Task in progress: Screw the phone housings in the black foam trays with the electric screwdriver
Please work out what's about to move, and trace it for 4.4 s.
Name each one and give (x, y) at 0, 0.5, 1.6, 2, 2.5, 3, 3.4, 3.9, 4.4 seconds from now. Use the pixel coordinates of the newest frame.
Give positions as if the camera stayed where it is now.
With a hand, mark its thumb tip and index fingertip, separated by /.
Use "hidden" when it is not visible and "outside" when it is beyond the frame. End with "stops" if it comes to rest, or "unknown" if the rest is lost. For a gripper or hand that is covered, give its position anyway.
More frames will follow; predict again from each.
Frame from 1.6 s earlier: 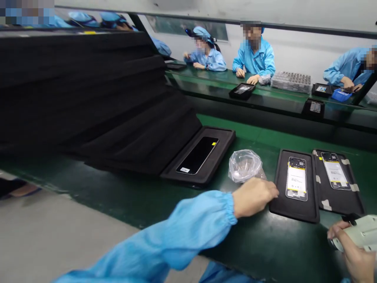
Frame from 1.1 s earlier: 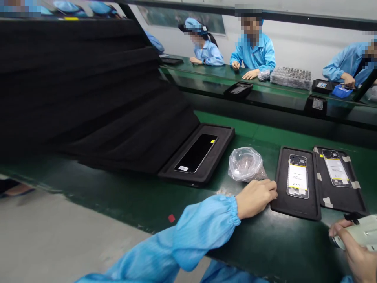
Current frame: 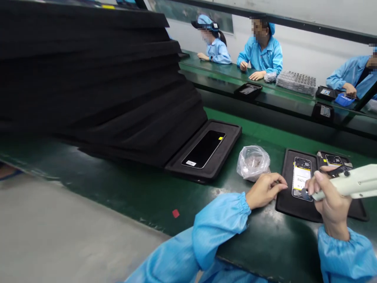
white electric screwdriver: (350, 184) (340, 184) (334, 184) (336, 184) (336, 185) (335, 181) (325, 176) (320, 180) (339, 191)
left hand: (286, 187)/(285, 190) (291, 198)/(292, 193) (290, 199)/(293, 189) (290, 199)/(293, 188) (291, 199)/(292, 187) (278, 198)/(281, 193) (271, 202)/(272, 202) (273, 195)/(275, 197) (284, 201)/(288, 194)
right hand: (316, 174)/(322, 170) (303, 175)/(312, 166) (298, 176)/(303, 173) (299, 176)/(306, 172) (298, 176)/(306, 169) (300, 175)/(310, 169) (296, 172)/(304, 171) (292, 176)/(297, 177) (300, 179)/(307, 174)

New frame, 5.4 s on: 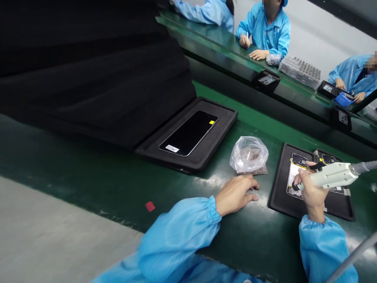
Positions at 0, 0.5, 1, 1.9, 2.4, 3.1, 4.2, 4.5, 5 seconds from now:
white electric screwdriver: (330, 176) (324, 175) (321, 176) (340, 198) (336, 196) (350, 192) (338, 191) (335, 191) (345, 206)
left hand: (256, 197)/(258, 190) (257, 189)/(257, 194) (264, 187)/(262, 187) (283, 204)/(290, 194) (283, 204)/(294, 191) (263, 197)/(262, 197) (262, 192)/(265, 196) (273, 195)/(276, 195) (284, 207)/(290, 199)
right hand: (301, 168)/(307, 164) (296, 167)/(302, 166) (292, 169)/(298, 170) (299, 186)/(301, 182) (295, 187)/(303, 179) (315, 180)/(323, 175) unknown

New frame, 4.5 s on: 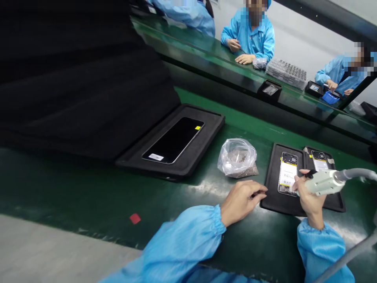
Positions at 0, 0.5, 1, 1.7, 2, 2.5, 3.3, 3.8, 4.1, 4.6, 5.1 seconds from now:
white electric screwdriver: (322, 183) (328, 196) (324, 196) (328, 171) (321, 170) (319, 169) (319, 171) (319, 171) (332, 185) (345, 196) (329, 191)
left hand: (263, 194)/(267, 194) (275, 204)/(280, 197) (276, 206)/(279, 194) (256, 193)/(254, 196) (253, 188)/(254, 192) (251, 186)/(251, 190) (250, 186)/(250, 191) (242, 192)/(244, 194) (251, 196)/(251, 195) (265, 196)/(267, 200) (277, 201)/(282, 197)
right hand: (297, 175)/(303, 173) (288, 189)/(296, 175) (287, 189)/(295, 175) (299, 166)/(307, 161) (296, 167)/(302, 165) (294, 166)/(301, 164) (293, 167)/(298, 169) (293, 168)/(298, 169) (302, 172)/(310, 167) (314, 181)/(323, 169) (294, 183)/(300, 169)

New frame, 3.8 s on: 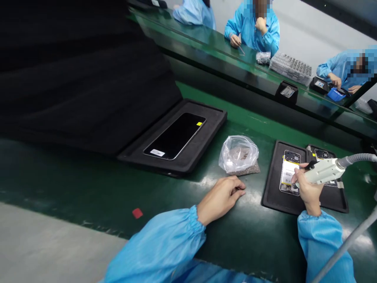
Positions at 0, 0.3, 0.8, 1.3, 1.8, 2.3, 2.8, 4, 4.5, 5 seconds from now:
white electric screwdriver: (324, 171) (337, 187) (352, 200) (335, 194) (334, 194) (333, 194) (345, 186) (331, 183) (345, 198) (338, 200)
left hand: (244, 191)/(246, 193) (253, 194)/(253, 194) (267, 196)/(269, 199) (280, 200)/(284, 197) (280, 203)/(285, 190) (282, 203)/(286, 191) (282, 212)/(282, 211) (290, 205)/(287, 206) (288, 202)/(290, 206) (290, 209)/(288, 206)
right hand: (296, 168)/(302, 169) (306, 173)/(314, 167) (319, 182)/(328, 170) (297, 183)/(304, 170) (297, 183)/(301, 172) (295, 185)/(301, 172) (313, 177)/(320, 171) (307, 174)/(313, 174) (303, 187)/(312, 172) (300, 189)/(306, 177)

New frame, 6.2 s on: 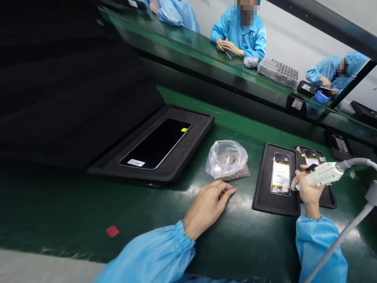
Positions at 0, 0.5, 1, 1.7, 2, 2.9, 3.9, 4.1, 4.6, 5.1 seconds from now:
white electric screwdriver: (322, 175) (321, 178) (337, 194) (320, 144) (305, 143) (297, 129) (292, 135) (291, 134) (334, 141) (343, 139)
left hand: (234, 189)/(234, 194) (229, 192)/(233, 192) (239, 191)/(238, 196) (276, 168)/(279, 162) (274, 166)/(276, 157) (270, 164)/(272, 161) (268, 165)/(275, 164) (228, 146)/(235, 147) (221, 160)/(224, 170) (216, 160)/(218, 170)
right hand: (297, 170)/(303, 168) (294, 172)/(300, 172) (308, 181)/(316, 174) (290, 144)/(294, 141) (278, 144)/(283, 140) (277, 130)/(282, 128) (273, 136)/(278, 135) (275, 134)/(280, 132) (321, 132)/(330, 125) (322, 131)/(330, 125)

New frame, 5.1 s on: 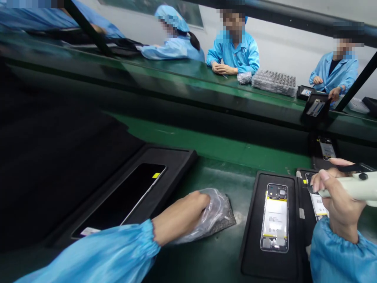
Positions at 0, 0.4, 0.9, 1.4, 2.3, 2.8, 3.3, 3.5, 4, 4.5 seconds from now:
white electric screwdriver: (356, 187) (352, 188) (337, 187) (314, 176) (305, 181) (301, 181) (316, 176) (303, 168) (286, 168) (284, 169)
left hand: (197, 208)/(199, 220) (199, 210)/(196, 225) (258, 211)/(259, 208) (270, 199)/(271, 192) (271, 207)/(273, 188) (271, 207)/(272, 190) (275, 211)/(265, 186) (275, 212)/(266, 185) (274, 212)/(266, 185) (229, 218)/(236, 215)
right hand: (321, 171)/(333, 159) (319, 172)/(329, 161) (298, 177)/(306, 167) (277, 177)/(282, 170) (270, 184)/(275, 172) (267, 185)/(272, 175) (282, 174)/(286, 170) (274, 169)/(280, 169) (262, 170)/(270, 164) (260, 173)/(267, 168)

